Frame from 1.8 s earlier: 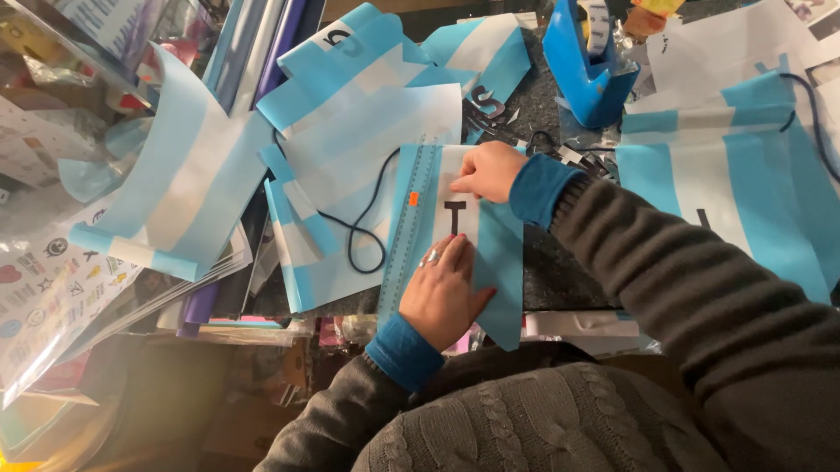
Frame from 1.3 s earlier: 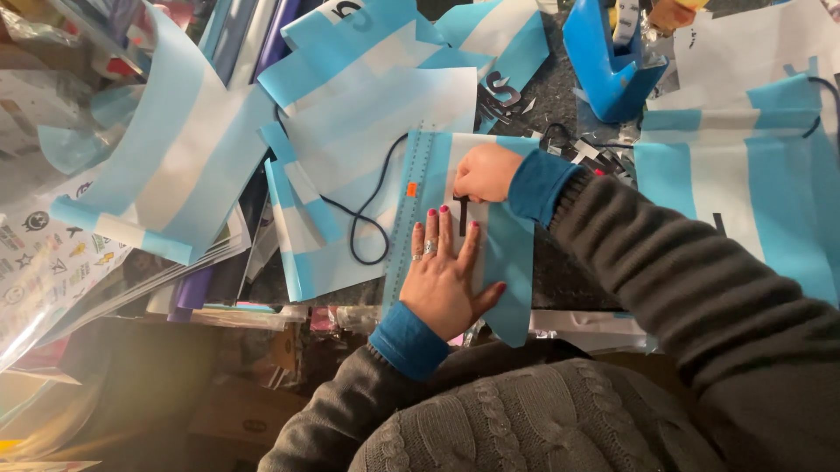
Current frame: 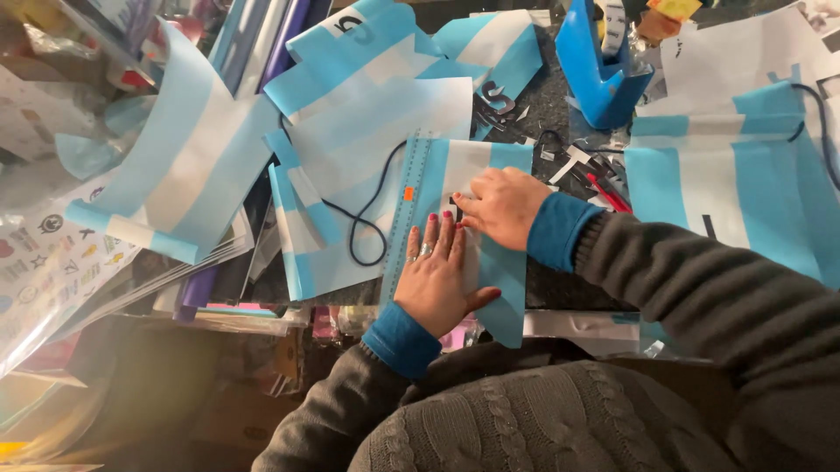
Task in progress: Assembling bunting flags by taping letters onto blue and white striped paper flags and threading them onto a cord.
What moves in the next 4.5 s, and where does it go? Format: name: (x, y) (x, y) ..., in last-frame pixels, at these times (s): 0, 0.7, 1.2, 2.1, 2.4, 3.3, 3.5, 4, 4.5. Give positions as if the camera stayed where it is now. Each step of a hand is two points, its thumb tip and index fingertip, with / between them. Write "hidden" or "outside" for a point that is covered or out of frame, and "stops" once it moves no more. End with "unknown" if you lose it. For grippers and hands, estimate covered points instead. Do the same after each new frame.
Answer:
striped swallowtail flag with letter T: (462, 236) (459, 232) (466, 214) (515, 184) (542, 182) (575, 193) (576, 195) (765, 221) (760, 242)
clear ruler with orange sticker: (406, 220) (405, 218) (355, 171) hidden hidden (422, 160) stops
dark cord: (357, 218) (357, 218) (380, 192) (438, 66) (471, 18) outside outside (681, 61) (693, 110)
left hand: (497, 293)/(456, 223) (403, 248)/(384, 237) (360, 221)/(339, 207) (435, 72)/(439, 113) (431, 24)/(460, 59) outside outside/(511, 1) (570, 71)/(570, 110) (608, 118)/(602, 147)
right hand: (470, 224)/(455, 199) (480, 174)/(481, 143) (502, 128)/(495, 116) (564, 94)/(565, 91) (610, 107)/(614, 85) (646, 85)/(653, 98) (679, 81)/(682, 93) outside outside

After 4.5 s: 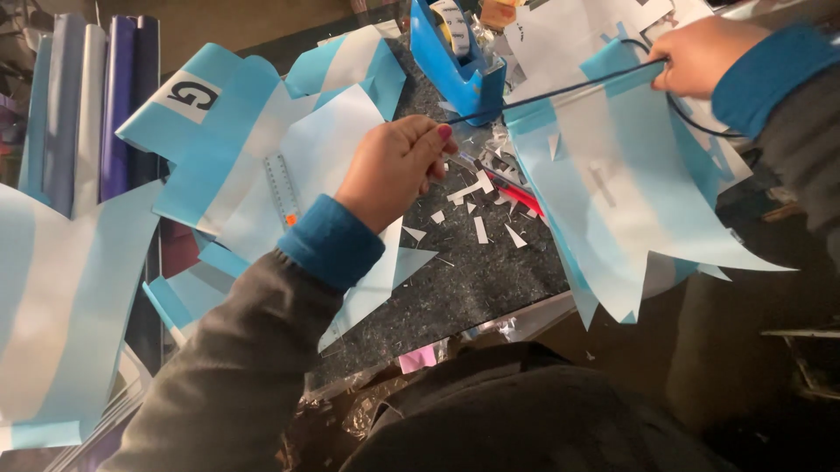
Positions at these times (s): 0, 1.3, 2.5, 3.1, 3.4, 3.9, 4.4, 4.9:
striped swallowtail flag with letter T: (614, 190) (609, 181) (569, 162) stops
dark cord: (512, 105) (519, 111) (496, 139) (474, 155) (459, 164) (459, 163) (510, 145) (440, 181)
left hand: (445, 129)/(452, 155) (430, 148)/(437, 162) (418, 171)/(422, 163) (390, 189)/(393, 172) (389, 197)/(391, 182) (381, 215)/(394, 209) (400, 228)/(400, 229) (403, 208)/(416, 200)
right hand: (659, 78)/(667, 65) (544, 160)/(554, 133) (694, 339)/(712, 322) (514, 229)/(503, 219) (505, 224)/(501, 214) (493, 237)/(492, 230) (440, 206)/(439, 197) (430, 201)/(427, 197)

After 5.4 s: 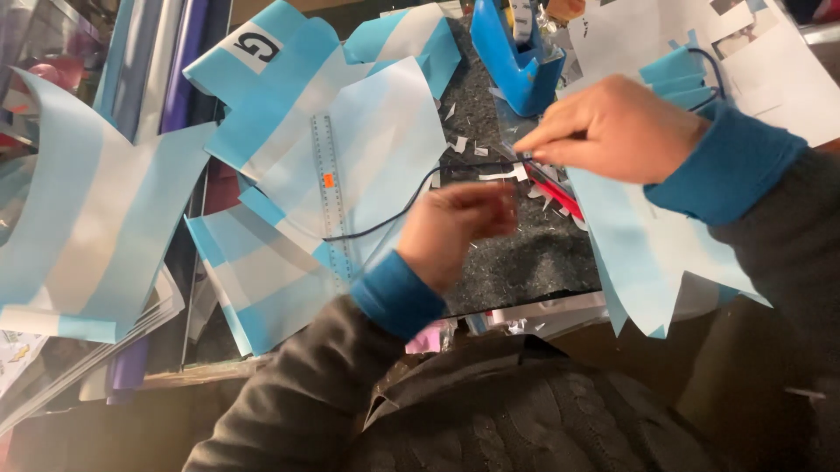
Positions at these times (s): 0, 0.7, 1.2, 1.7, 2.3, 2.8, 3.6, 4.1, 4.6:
left hand: (493, 204)/(508, 188) (594, 356)/(624, 354) (492, 223)/(487, 214) (480, 187)/(483, 161) (471, 171)/(471, 140) (471, 192)/(479, 177) (309, 231)/(313, 214) (325, 258)/(320, 258) (307, 284)/(311, 273)
right hand: (543, 168)/(521, 158) (527, 193)/(532, 181) (499, 185)/(509, 177) (488, 172)/(483, 180) (467, 199)/(446, 176) (562, 209)/(555, 194) (500, 255)/(489, 239) (367, 208)/(369, 203) (356, 207)/(359, 204)

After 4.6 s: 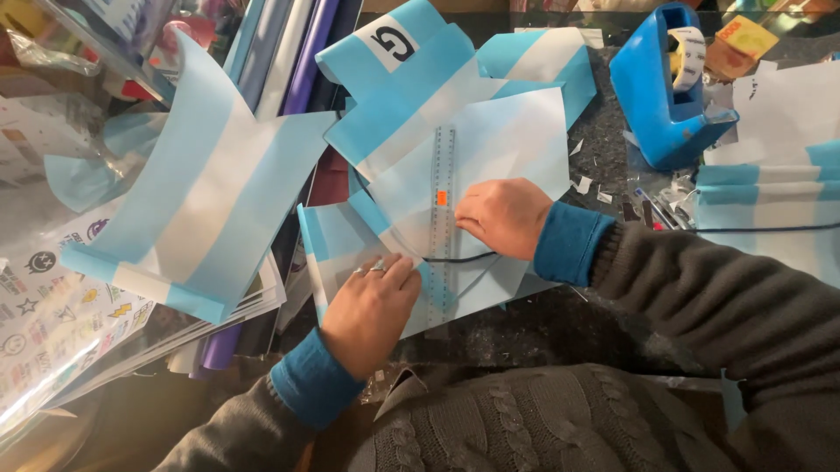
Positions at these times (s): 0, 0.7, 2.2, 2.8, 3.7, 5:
clear ruler with orange sticker: (442, 223) (462, 204) (576, 119) stops
dark cord: (709, 231) (709, 231) (709, 231) (532, 287) (659, 248) (744, 251)
pointed striped paper flag: (475, 168) (470, 178) (434, 172) (434, 171) (472, 177) (472, 181)
left hand: (403, 297)/(407, 286) (404, 276)/(417, 258) (418, 275)/(427, 251) (425, 275)/(433, 251) (507, 319)/(502, 276) (526, 363)/(511, 279)
right hand: (460, 225)/(463, 222) (471, 220)/(456, 215) (515, 202)/(505, 180) (535, 289)/(520, 280) (558, 317)/(549, 312) (720, 82)/(712, 86)

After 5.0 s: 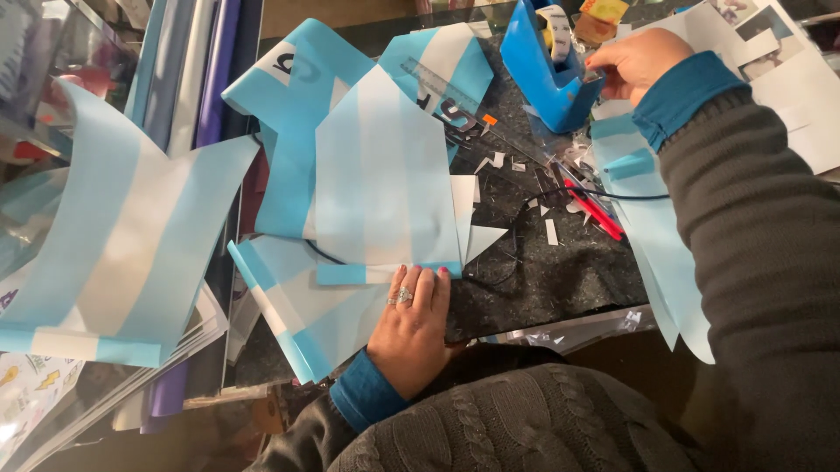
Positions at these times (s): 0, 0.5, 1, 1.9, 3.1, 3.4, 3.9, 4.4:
piece of clear tape: (584, 63) (592, 68) (594, 90) (597, 91) (443, 250) stops
right hand: (591, 53)/(587, 58) (614, 73)/(613, 80) (616, 97)/(611, 100) (616, 99)/(609, 101) (451, 249)/(456, 249) (453, 252)/(457, 248) (455, 252)/(460, 248) (455, 252)/(464, 245)

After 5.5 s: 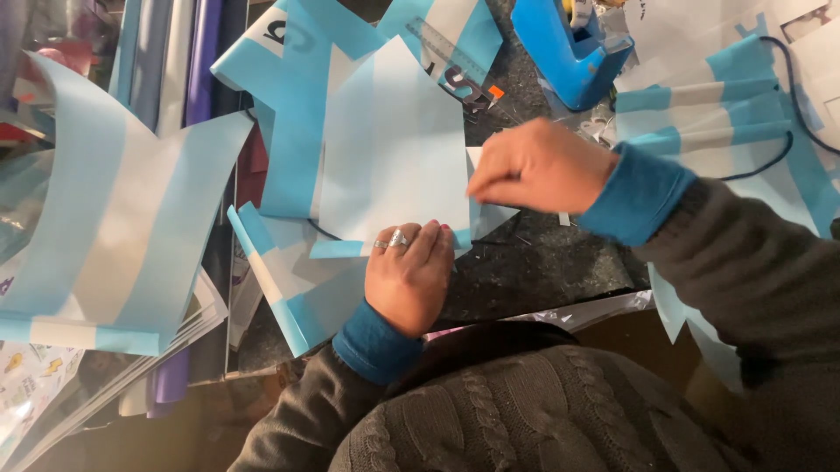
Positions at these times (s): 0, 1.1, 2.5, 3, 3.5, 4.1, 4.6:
pointed striped paper flag: (396, 155) (393, 155) (448, 142) (489, 152) (495, 153) (485, 145) (473, 143)
striped flag with letter G: (282, 55) (282, 55) (282, 55) (282, 55) (279, 71) (244, 148) (242, 148)
plain striped swallowtail flag: (322, 118) (322, 118) (322, 118) (322, 118) (322, 118) (349, 131) (353, 121)
left hand: (444, 245)/(445, 227) (438, 241)/(441, 223) (393, 261)/(379, 232) (321, 232)/(300, 215) (252, 110)/(232, 84) (290, 238)/(266, 200) (410, 243)/(411, 218)
right hand: (478, 189)/(477, 185) (467, 230)/(457, 218) (540, 218)/(527, 210) (552, 236)/(555, 233) (561, 248)/(560, 241) (543, 243)/(545, 239) (546, 240)/(548, 235)

